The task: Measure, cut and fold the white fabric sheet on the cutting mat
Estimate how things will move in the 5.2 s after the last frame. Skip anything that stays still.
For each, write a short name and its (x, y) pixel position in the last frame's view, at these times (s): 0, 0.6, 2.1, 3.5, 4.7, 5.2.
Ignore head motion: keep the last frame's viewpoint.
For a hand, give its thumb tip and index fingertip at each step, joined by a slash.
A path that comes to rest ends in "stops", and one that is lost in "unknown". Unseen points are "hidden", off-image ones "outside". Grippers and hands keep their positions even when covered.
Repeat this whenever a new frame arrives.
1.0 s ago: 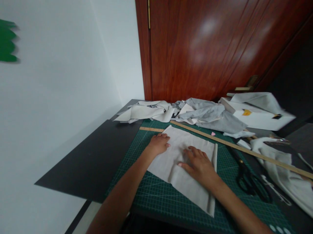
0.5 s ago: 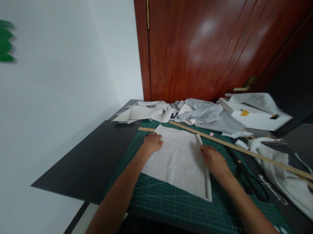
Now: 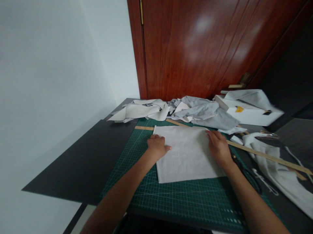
white fabric sheet: (187, 153) (186, 152) (186, 156) (188, 162) stops
black tailor scissors: (242, 168) (242, 168) (246, 186) (255, 216) hidden outside
left hand: (171, 147)/(162, 141) (174, 150)/(163, 141) (160, 184)/(157, 165) (166, 224)/(170, 204) stops
right hand: (210, 137)/(205, 132) (208, 139)/(210, 136) (241, 200)/(251, 210) (250, 233)/(262, 221) unknown

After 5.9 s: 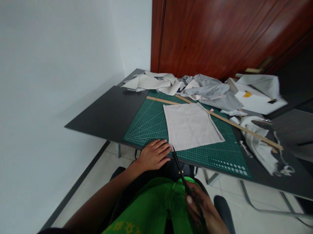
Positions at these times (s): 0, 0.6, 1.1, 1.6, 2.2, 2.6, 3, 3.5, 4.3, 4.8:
left hand: (169, 160)/(171, 149) (170, 160)/(171, 149) (170, 160)/(171, 149) (169, 160)/(171, 149) (170, 160)/(171, 149) (169, 160)/(171, 150) (169, 160)/(172, 150) (169, 160)/(171, 149) (171, 145)/(172, 138) (166, 148)/(170, 141)

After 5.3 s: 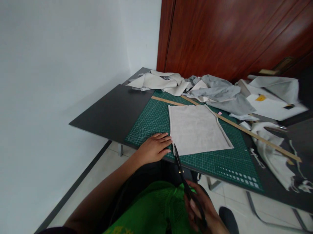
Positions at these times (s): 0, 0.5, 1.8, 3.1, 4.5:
black tailor scissors: (184, 181) (184, 175) (181, 170) (181, 172) (202, 173)
right hand: (190, 197)/(184, 183) (187, 187)/(183, 179) (183, 182)/(179, 176) (183, 183)/(180, 176) (214, 189)/(207, 179)

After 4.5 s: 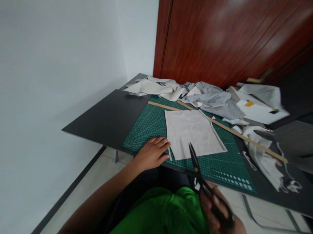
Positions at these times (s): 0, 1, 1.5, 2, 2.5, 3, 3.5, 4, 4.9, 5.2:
white fabric sheet: (193, 133) (196, 146) stops
black tailor scissors: (199, 177) (213, 187) (198, 190) (183, 193) (181, 188) stops
left hand: (169, 157)/(172, 145) (172, 163)/(171, 158) (168, 165)/(170, 156) stops
right hand: (211, 194)/(203, 184) (216, 208)/(208, 195) unknown

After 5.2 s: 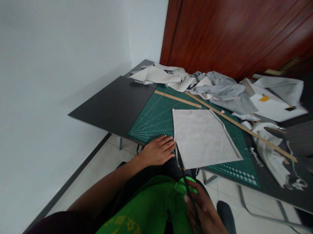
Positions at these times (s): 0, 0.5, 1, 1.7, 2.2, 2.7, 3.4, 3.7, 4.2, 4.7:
black tailor scissors: (185, 179) (186, 177) (185, 173) (184, 174) (184, 173) (185, 173) (185, 172) (185, 168) stops
left hand: (174, 156)/(175, 147) (174, 156)/(175, 147) (173, 155)/(176, 146) (179, 145)/(183, 135) (172, 143)/(175, 137) (173, 144)/(175, 138) stops
right hand: (184, 193)/(183, 183) (190, 187)/(186, 180) (185, 184)/(182, 177) (186, 182)/(181, 176) (186, 183)/(181, 176) (187, 183)/(181, 176) (188, 182)/(182, 176) (189, 177)/(184, 173) (185, 174)/(181, 169) (185, 173)/(181, 168)

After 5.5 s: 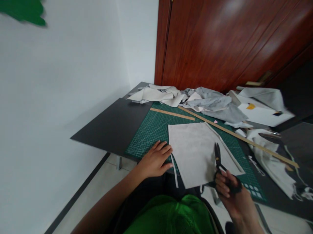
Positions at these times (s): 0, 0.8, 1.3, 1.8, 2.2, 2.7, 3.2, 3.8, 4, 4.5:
white fabric sheet: (201, 154) (206, 162) stops
black tailor scissors: (220, 170) hidden hidden hidden (185, 195) stops
left hand: (172, 166)/(174, 152) (172, 170)/(173, 160) stops

